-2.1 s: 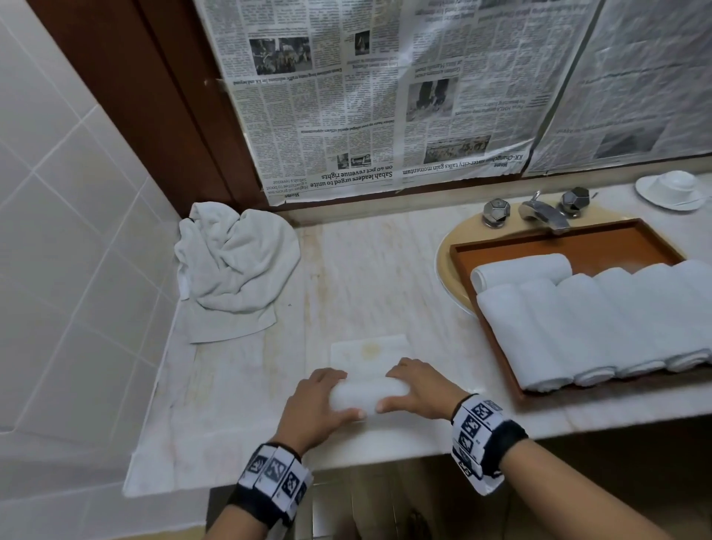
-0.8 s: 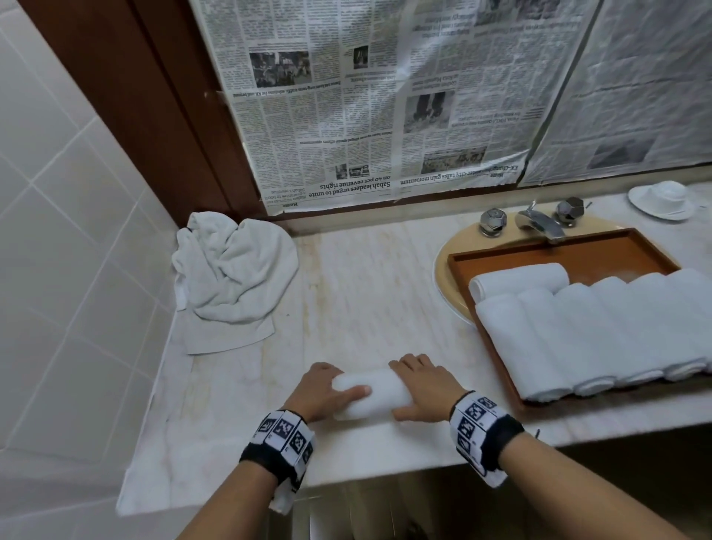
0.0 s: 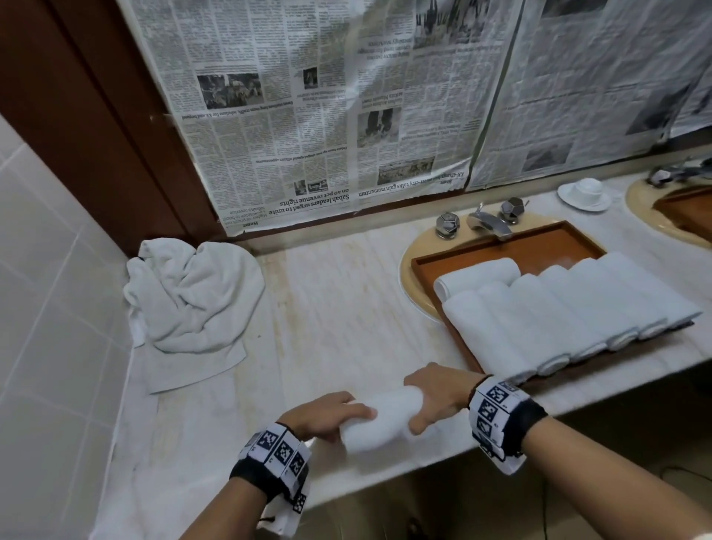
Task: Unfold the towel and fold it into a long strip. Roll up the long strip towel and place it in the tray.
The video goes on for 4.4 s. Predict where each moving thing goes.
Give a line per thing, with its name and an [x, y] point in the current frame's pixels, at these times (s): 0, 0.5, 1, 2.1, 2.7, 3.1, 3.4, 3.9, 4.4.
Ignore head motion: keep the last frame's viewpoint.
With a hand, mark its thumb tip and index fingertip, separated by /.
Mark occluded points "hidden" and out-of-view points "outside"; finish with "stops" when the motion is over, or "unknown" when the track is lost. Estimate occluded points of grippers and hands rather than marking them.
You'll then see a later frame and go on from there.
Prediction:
rolled white towel: [382, 419] [423, 337] [456, 251] [454, 264] [456, 259] stops
left hand: [376, 410]/[361, 417] [429, 323]/[418, 327] [456, 233]/[443, 237] [453, 259]/[431, 253] [433, 266]/[414, 251] [349, 300]/[329, 279] [247, 345]/[225, 323] [187, 339]/[167, 321] [166, 317]/[163, 304]
right hand: [412, 431]/[412, 405] [472, 334]/[457, 307] [488, 245]/[474, 224] [489, 259]/[484, 253] [484, 254]/[490, 233] [394, 289]/[400, 252] [297, 330]/[304, 288] [234, 314]/[236, 287] [212, 278]/[218, 266]

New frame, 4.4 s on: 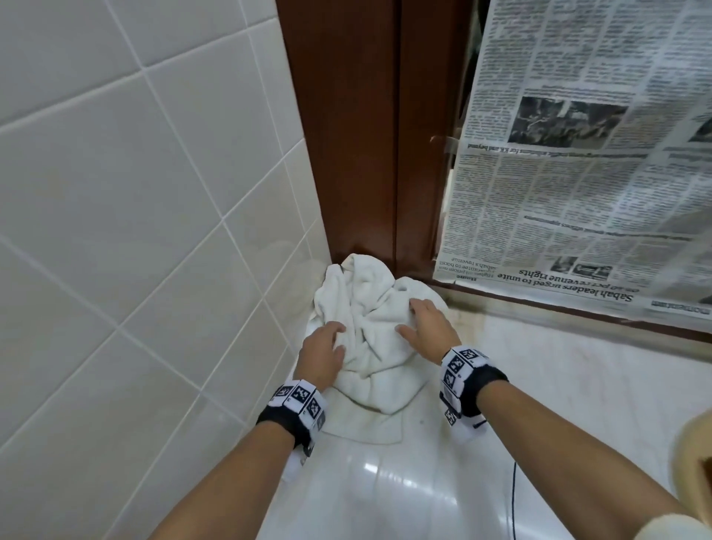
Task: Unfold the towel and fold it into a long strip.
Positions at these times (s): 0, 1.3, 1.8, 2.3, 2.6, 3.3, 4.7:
white hand towel: [373, 343] outside outside outside outside outside outside
left hand: [342, 349]/[344, 331] [384, 470]/[370, 454] [388, 500]/[381, 486] outside outside outside outside
right hand: [400, 326]/[411, 311] outside/[498, 509] [477, 524]/[480, 497] outside outside outside outside

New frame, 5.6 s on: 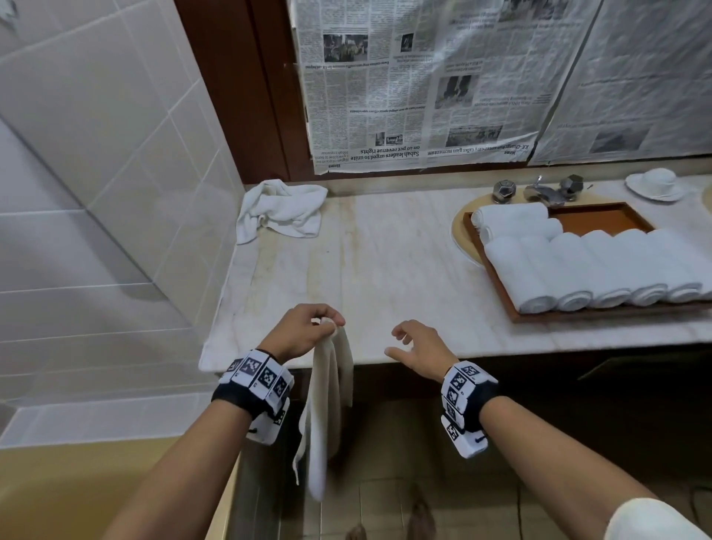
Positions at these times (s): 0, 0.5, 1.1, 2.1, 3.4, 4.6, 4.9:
white hand towel: [325, 401] [392, 377] [396, 353] [367, 334] [380, 334] [373, 273] [374, 262]
left hand: [331, 326]/[343, 326] [368, 295]/[379, 292] [382, 243]/[389, 239] [226, 218]/[229, 215] [219, 214]/[221, 218] [260, 175]/[262, 178] [279, 176]/[281, 178]
right hand: [387, 349]/[393, 334] [392, 337]/[396, 333] [426, 345]/[433, 349] [500, 261]/[503, 269] [525, 208]/[529, 212] [463, 176]/[465, 172] [446, 172]/[447, 176]

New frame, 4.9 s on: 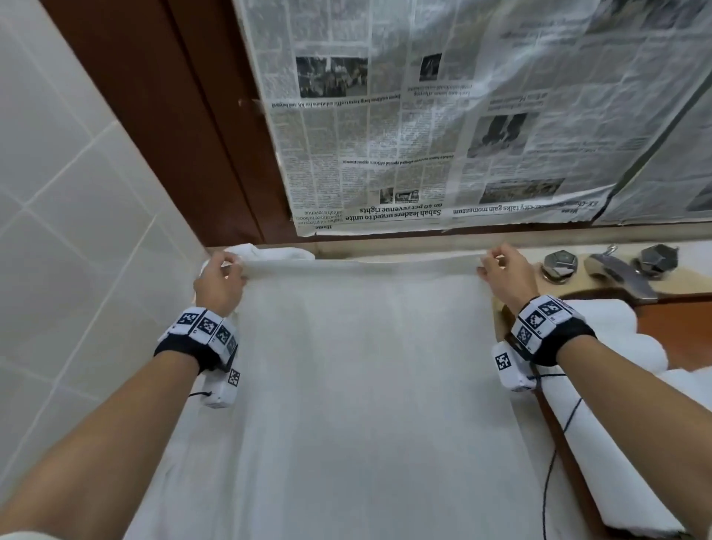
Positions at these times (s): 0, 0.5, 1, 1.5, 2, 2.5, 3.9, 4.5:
white hand towel: [373, 401] [375, 387] [370, 380] [368, 392] [366, 402] [376, 403] [376, 377] [292, 399]
left hand: [237, 261]/[240, 262] [286, 302]/[282, 288] [320, 318]/[315, 300] [322, 329]/[313, 309] [308, 371]/[302, 344] [316, 357]/[306, 339] [461, 303]/[466, 305] [285, 275]/[287, 273]
right hand: [483, 255]/[484, 261] [469, 272]/[466, 273] [395, 318]/[399, 294] [412, 332]/[420, 308] [423, 369]/[434, 342] [470, 376]/[488, 353] [492, 369]/[493, 370] [299, 339]/[302, 349]

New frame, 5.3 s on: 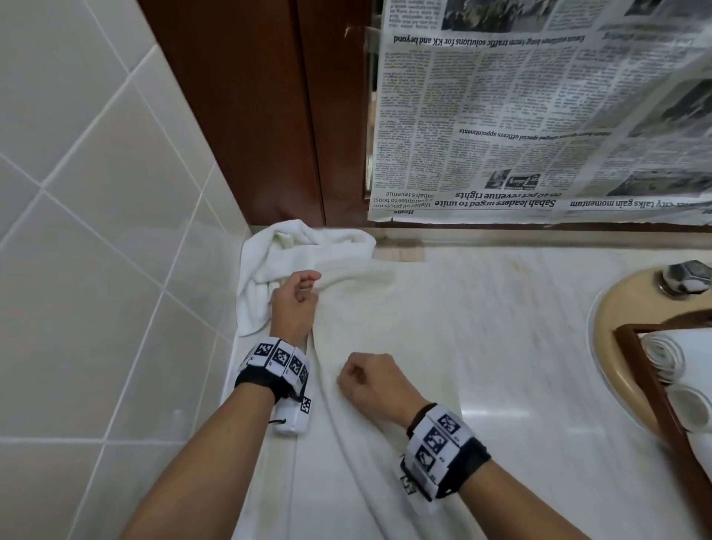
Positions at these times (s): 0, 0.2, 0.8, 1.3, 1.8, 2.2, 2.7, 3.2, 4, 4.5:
white hand towel: [373, 406] [384, 396] [382, 394] [385, 395] [386, 392] [395, 403] [465, 403] [464, 386] [462, 391] [463, 399]
left hand: [311, 298]/[320, 279] [305, 292]/[314, 267] [319, 272]/[317, 270] [318, 268]/[322, 272] [325, 264]/[321, 265] [347, 294]/[336, 292] [412, 293]/[407, 288] [427, 284]/[419, 265] [445, 322]/[445, 296] [446, 354]/[440, 321]
right hand: [344, 377]/[347, 384] [400, 312]/[401, 317] [428, 276]/[434, 278] [450, 271]/[448, 283] [448, 274]/[445, 282] [457, 311]/[459, 322] [534, 316]/[535, 326] [495, 292]/[499, 277] [475, 340]/[476, 307] [496, 374]/[492, 339]

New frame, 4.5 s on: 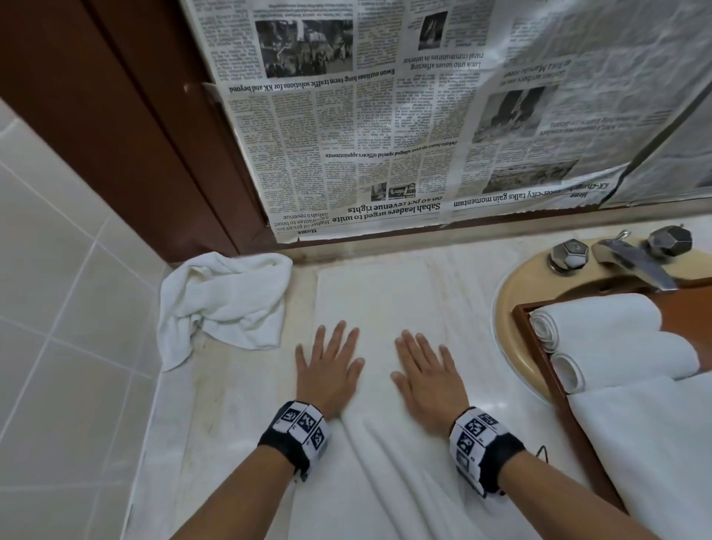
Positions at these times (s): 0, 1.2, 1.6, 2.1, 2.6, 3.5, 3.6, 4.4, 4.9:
white hand towel: [376, 399] [396, 429] [397, 448] [381, 470] [388, 461] [385, 445] [381, 441] [387, 421] [386, 429]
left hand: [358, 358]/[353, 328] [360, 387]/[358, 366] [374, 404]/[378, 386] [332, 419]/[337, 410] [312, 429]/[326, 414] [363, 383]/[359, 354] [354, 378]/[348, 348] [333, 341]/[318, 316] [326, 368]/[312, 342]
right hand: [398, 370]/[402, 337] [418, 378]/[417, 360] [432, 456]/[434, 447] [388, 491]/[397, 501] [330, 531]/[338, 527] [372, 397]/[370, 364] [381, 386]/[381, 353] [433, 341]/[442, 314] [437, 357]/[444, 329]

